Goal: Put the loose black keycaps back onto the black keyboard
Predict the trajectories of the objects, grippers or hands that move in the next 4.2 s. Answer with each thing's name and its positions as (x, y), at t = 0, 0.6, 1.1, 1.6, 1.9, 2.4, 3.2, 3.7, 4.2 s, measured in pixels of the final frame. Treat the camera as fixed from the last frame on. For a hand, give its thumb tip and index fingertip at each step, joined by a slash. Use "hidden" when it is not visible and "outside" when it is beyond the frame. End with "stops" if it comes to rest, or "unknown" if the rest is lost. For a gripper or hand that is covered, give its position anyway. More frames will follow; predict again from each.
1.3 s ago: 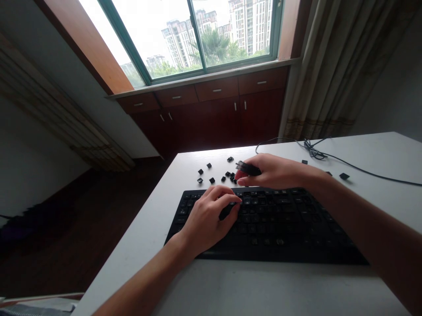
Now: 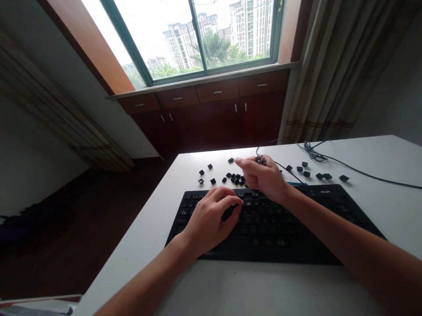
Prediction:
black-handled screwdriver: (260, 163) (264, 155) (248, 161) (252, 170) (255, 162) (255, 159) (264, 160) (264, 168) (267, 168)
black keycap: hidden hidden hidden hidden hidden (240, 176) (256, 185) (261, 188) (259, 187)
left hand: (237, 208)/(243, 204) (238, 208)/(244, 205) (237, 209)/(243, 207) (228, 184)/(231, 176) (233, 179)/(240, 171) (240, 180)/(242, 177) (256, 190)/(256, 187) (263, 192)/(259, 187) (261, 191)/(259, 185)
right hand: (235, 159)/(258, 179) (242, 149)/(261, 168) (244, 167)/(244, 165) (253, 182)/(251, 179) (250, 179)/(244, 174) (244, 181)/(241, 172) (258, 182)/(257, 177) (267, 193)/(264, 185) (264, 189)/(268, 186)

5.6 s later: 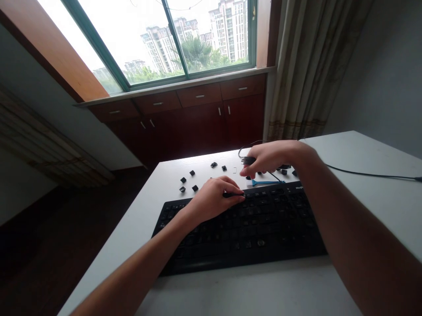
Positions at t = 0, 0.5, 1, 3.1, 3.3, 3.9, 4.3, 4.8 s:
black-handled screwdriver: (249, 162) (241, 135) (248, 152) (221, 145) (232, 152) (230, 172) (230, 172) (223, 165)
left hand: (244, 198)/(245, 196) (243, 194)/(243, 193) (223, 183)/(225, 184) unknown
right hand: (242, 177)/(253, 178) (219, 143)/(244, 151) (217, 155)/(243, 175) (215, 154)/(219, 155) (230, 166)/(235, 165) (227, 185)/(228, 181) (223, 185)/(228, 179) (213, 179)/(213, 173)

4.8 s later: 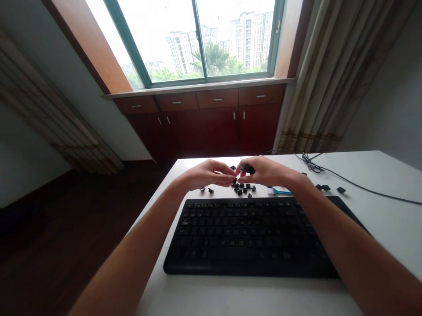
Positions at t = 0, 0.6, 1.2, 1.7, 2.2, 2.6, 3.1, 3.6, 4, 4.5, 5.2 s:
black-handled screwdriver: (249, 169) (252, 174) (245, 187) (244, 186) (246, 179) (248, 174) (248, 173) (247, 173) (248, 172) (290, 179) (332, 201)
black keycap: hidden hidden hidden (237, 193) (236, 189) (236, 185) (236, 186) (237, 184) (239, 182) (270, 183) (306, 200)
left hand: (235, 179)/(237, 177) (235, 183)/(232, 182) (241, 197)/(236, 199) (235, 197)/(237, 196) (233, 192)/(235, 190) (233, 190)/(237, 183) (233, 188)/(237, 183) (236, 184)/(238, 182) (239, 183)/(241, 181) (268, 188)/(266, 183) (281, 278)/(291, 277)
right hand: (239, 182)/(238, 176) (246, 186)/(246, 184) (241, 198)/(247, 194) (241, 196)/(247, 197) (242, 193)/(242, 190) (240, 189)/(240, 185) (241, 190)/(237, 184) (240, 190)/(238, 184) (243, 189)/(241, 184) (274, 188)/(270, 184) (315, 204)/(306, 202)

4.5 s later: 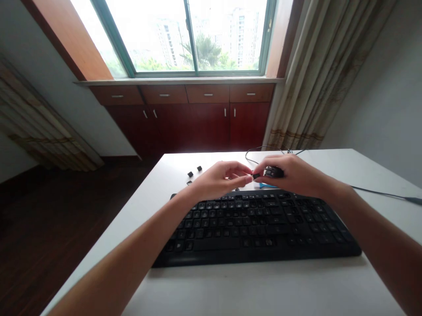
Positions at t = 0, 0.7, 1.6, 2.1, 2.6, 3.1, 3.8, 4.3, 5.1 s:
black-handled screwdriver: (274, 172) (310, 193) (309, 195) (343, 175) (304, 169) (330, 165) (326, 157) (294, 185) (289, 190)
black keycap: (256, 176) (288, 192) (288, 195) hidden hidden hidden hidden hidden hidden
left hand: (253, 180)/(253, 176) (262, 263)/(271, 261) (261, 257)/(267, 258) (260, 258)/(266, 259) (260, 258)/(260, 259) (261, 259)/(265, 259) (259, 260)/(264, 259) (212, 192)/(218, 183) (193, 182)/(199, 182)
right hand: (259, 181)/(256, 177) (296, 196)/(288, 195) (294, 198)/(293, 200) (311, 164)/(328, 188) (283, 160)/(299, 182) (302, 153)/(315, 176) (314, 147)/(313, 144) (280, 185)/(290, 190) (277, 191)/(281, 189)

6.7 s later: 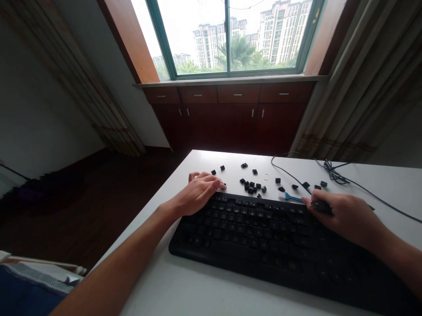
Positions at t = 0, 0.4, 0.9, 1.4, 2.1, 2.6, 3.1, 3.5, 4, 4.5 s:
black-handled screwdriver: (321, 207) (321, 207) (321, 207) (310, 193) (263, 182) (265, 181) (286, 161) (288, 162) (288, 164) (287, 167)
black keycap: hidden hidden hidden hidden hidden hidden (253, 165) (253, 166) (252, 171) (249, 182)
left hand: (220, 181)/(228, 192) (222, 185)/(230, 189) (222, 184)/(229, 186) (237, 181)/(243, 174) (245, 187)/(251, 187) (249, 187)/(249, 187) (252, 166)/(258, 164) (252, 174)/(257, 163) (251, 178)/(259, 170) (247, 188)/(255, 182)
right hand: (306, 205)/(313, 205) (307, 205)/(313, 205) (306, 205)/(313, 206) (293, 193)/(303, 199) (257, 193)/(255, 187) (255, 189)/(259, 186) (269, 168)/(259, 164) (269, 176)/(258, 166) (271, 183)/(262, 170) (270, 184)/(260, 175)

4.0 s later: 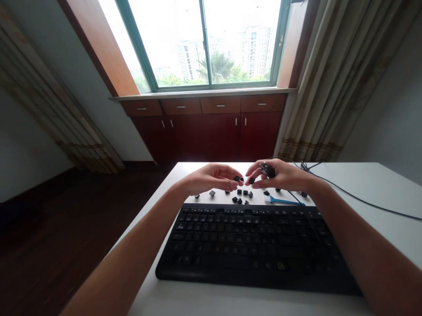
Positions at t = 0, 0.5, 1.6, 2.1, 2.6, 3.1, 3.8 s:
black-handled screwdriver: (268, 170) (267, 173) (263, 178) (262, 180) (263, 182) (260, 185) (252, 196)
black keycap: (237, 179) (235, 191) (225, 207) (224, 208) (224, 210) (224, 210) hidden
black keycap: (251, 180) (250, 182) (248, 188) (250, 192) (250, 194) (248, 199) (246, 209)
left hand: (236, 187)/(244, 178) (233, 197)/(241, 190) (224, 209)/(225, 207) (223, 209)/(226, 207) (220, 210)/(225, 210) (222, 213)/(223, 209) (223, 212)/(223, 208)
right hand: (254, 189)/(246, 178) (254, 190)/(245, 182) (250, 196)/(242, 186) (251, 200)/(247, 192) (252, 201)/(245, 196) (250, 203)/(247, 198) (247, 214)/(249, 208)

